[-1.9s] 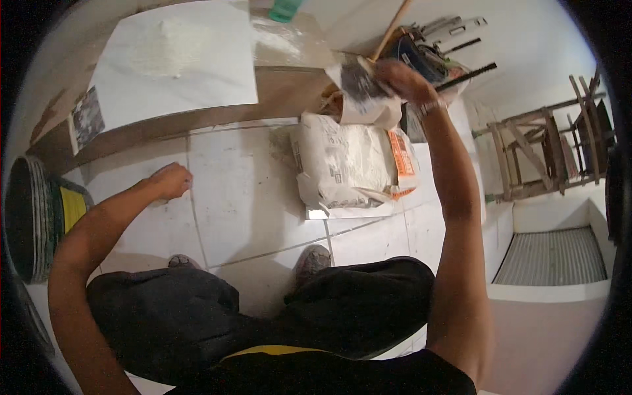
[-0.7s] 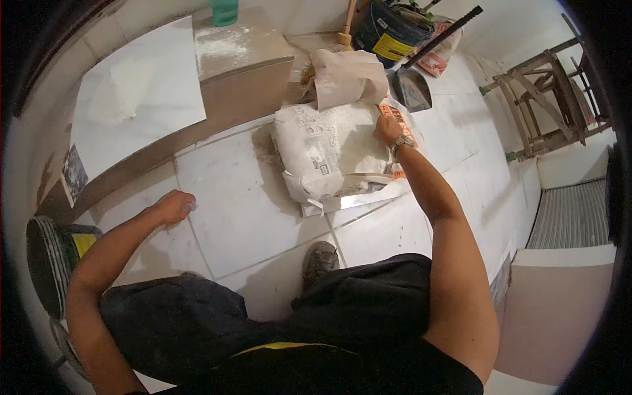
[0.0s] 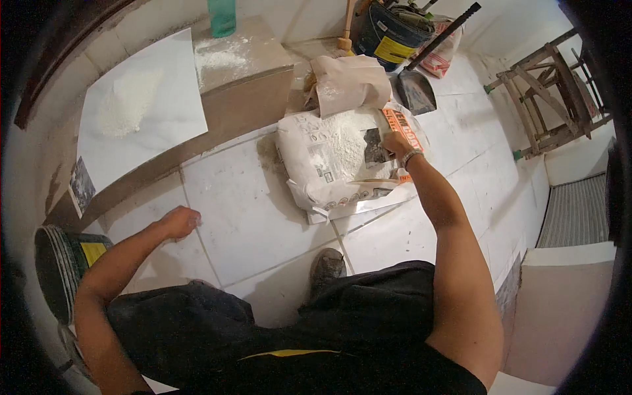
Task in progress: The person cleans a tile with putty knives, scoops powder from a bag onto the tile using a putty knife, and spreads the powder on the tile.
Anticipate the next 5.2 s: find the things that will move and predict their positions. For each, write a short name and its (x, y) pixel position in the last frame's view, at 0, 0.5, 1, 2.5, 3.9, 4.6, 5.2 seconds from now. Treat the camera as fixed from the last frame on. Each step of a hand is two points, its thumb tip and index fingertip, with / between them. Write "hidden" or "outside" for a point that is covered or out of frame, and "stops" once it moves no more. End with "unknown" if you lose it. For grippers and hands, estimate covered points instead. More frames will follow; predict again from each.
dark metal putty knife: (374, 146) (360, 145) (358, 147) (172, 58) (362, 102) (347, 135) (384, 140)
left hand: (195, 225)/(196, 224) (193, 221)/(193, 220) (199, 219)/(201, 218) (207, 208)/(208, 207) (191, 232)/(191, 226) (188, 229)/(186, 227) (205, 218)/(206, 214)
right hand: (385, 150)/(384, 146) (359, 143)/(360, 146) (367, 151)/(366, 149) (181, 49)/(184, 48) (366, 112)/(361, 110) (363, 133)/(357, 130) (385, 133)/(389, 133)

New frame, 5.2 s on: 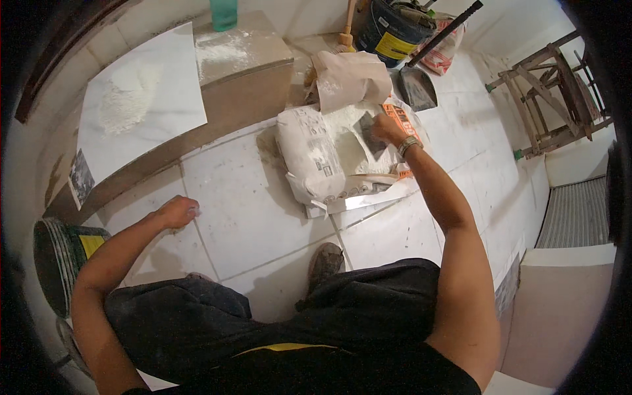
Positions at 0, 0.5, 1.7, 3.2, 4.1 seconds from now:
dark metal putty knife: (371, 134) (347, 143) (347, 125) (141, 44) (326, 61)
left hand: (195, 215)/(196, 212) (182, 224)/(183, 221) (186, 216)/(188, 215) (216, 194)/(217, 194) (243, 190)/(247, 175)
right hand: (373, 127)/(376, 127) (356, 145)/(354, 142) (354, 120)/(351, 122) (140, 33)/(146, 29) (337, 64)/(340, 67)

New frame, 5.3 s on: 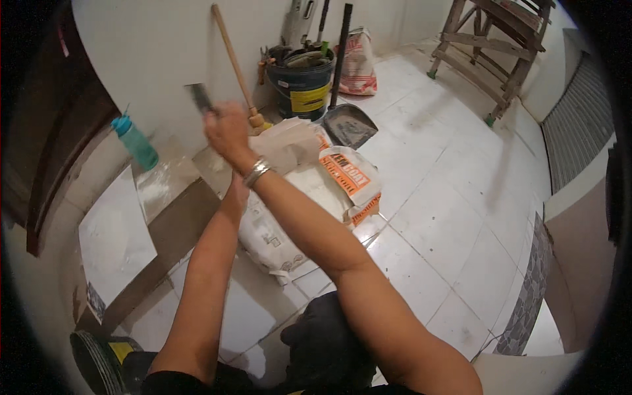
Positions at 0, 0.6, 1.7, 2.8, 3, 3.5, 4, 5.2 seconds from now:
dark metal putty knife: (201, 99) (172, 102) (81, 180) (86, 202) (88, 211) (87, 222) (86, 231) (87, 198)
plaster-smeared metal putty knife: (95, 301) (95, 301) (95, 301) (55, 266) (43, 234) (50, 237) (52, 243) (37, 253)
white and orange paper powder bag: (308, 197) (195, 255) stops
left hand: (263, 160)/(259, 158) (256, 279)/(257, 272) (61, 213)/(63, 206) (59, 261)/(61, 263) (50, 225)/(46, 217) (59, 227)/(58, 221) (62, 233)/(61, 228) (45, 243)/(46, 237)
right hand: (207, 113)/(212, 114) (173, 125)/(178, 121) (75, 177)/(83, 174) (81, 185)/(87, 191) (78, 195)/(88, 195) (75, 203)/(85, 206) (76, 212)/(84, 217) (85, 201)/(87, 189)

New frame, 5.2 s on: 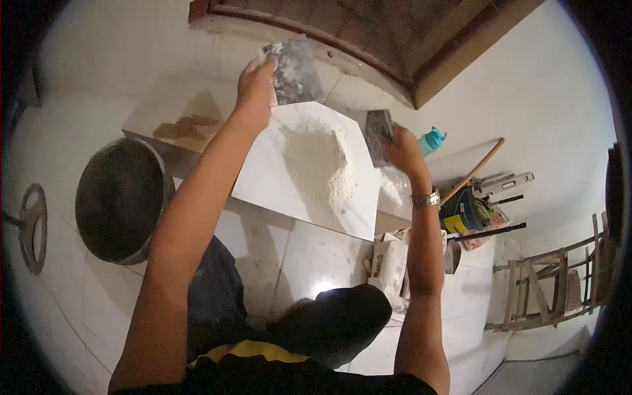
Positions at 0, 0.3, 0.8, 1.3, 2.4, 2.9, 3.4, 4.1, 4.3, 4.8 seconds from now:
dark metal putty knife: (379, 136) (358, 151) (345, 143) (371, 129) (316, 128) (307, 151) (320, 160) (357, 169) (351, 165) (369, 165)
plaster-smeared metal putty knife: (292, 71) (252, 71) (246, 67) (243, 68) (245, 69) (245, 70) (248, 72) (253, 74) stops
left hand: (280, 65)/(281, 60) (249, 65)/(245, 69) (247, 62)/(247, 65) (244, 61)/(244, 64) (244, 63)/(244, 65) (244, 65)/(242, 68) (242, 65)/(239, 67) (241, 67)/(238, 68) (245, 68)/(242, 70) (245, 66)/(243, 67)
right hand: (378, 137)/(386, 131) (365, 150)/(368, 146) (350, 140)/(353, 134) (374, 127)/(378, 120) (331, 134)/(325, 128) (327, 147)/(314, 144) (343, 160)/(330, 156) (377, 171)/(369, 166) (363, 161)/(359, 150) (375, 156)/(372, 148)

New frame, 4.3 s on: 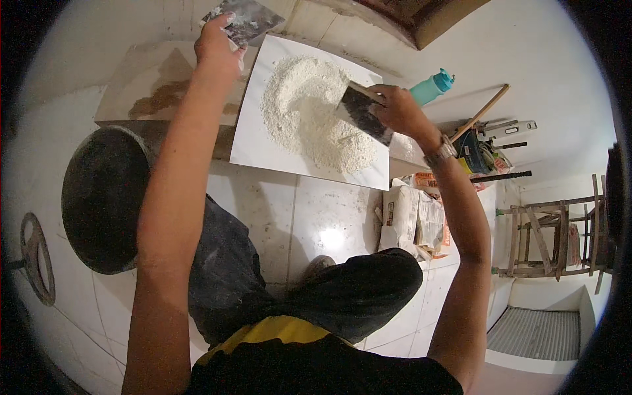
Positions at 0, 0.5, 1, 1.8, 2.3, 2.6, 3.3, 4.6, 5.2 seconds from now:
dark metal putty knife: (363, 112) (380, 110) (352, 85) (375, 117) (364, 85) (353, 71) (362, 75) (331, 73) (319, 83)
right hand: (377, 107)/(371, 95) (387, 101)/(382, 93) (357, 78)/(361, 69) (382, 111)/(378, 104) (376, 75)/(376, 75) (362, 59)/(359, 61) (364, 64)/(370, 60) (338, 68)/(344, 66) (342, 84)/(335, 81)

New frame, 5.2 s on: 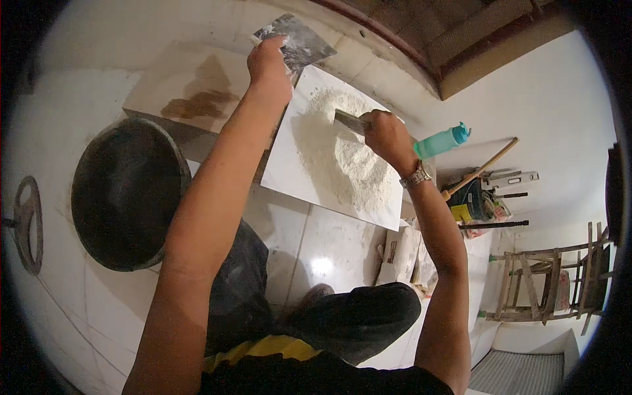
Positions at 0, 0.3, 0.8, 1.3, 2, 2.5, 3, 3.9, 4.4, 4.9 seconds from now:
dark metal putty knife: (351, 122) (356, 149) (352, 160) (374, 169) (389, 138) (386, 123) (376, 112) (351, 106) (347, 122) (375, 154)
plaster-smeared metal putty knife: (296, 43) (294, 43) (288, 45) (294, 46) (296, 45) (309, 50) stops
left hand: (288, 34)/(281, 37) (288, 34)/(277, 39) (275, 38)/(271, 40) (281, 39)/(273, 40) (289, 35)/(281, 39) (297, 43)/(298, 44) stops
right hand: (371, 127)/(365, 123) (378, 152)/(372, 150) (378, 166)/(368, 162) (384, 165)/(381, 156) (405, 133)/(400, 130) (401, 116)/(397, 116) (385, 108)/(385, 105) (365, 113)/(365, 111) (371, 124)/(363, 121) (392, 152)/(389, 146)

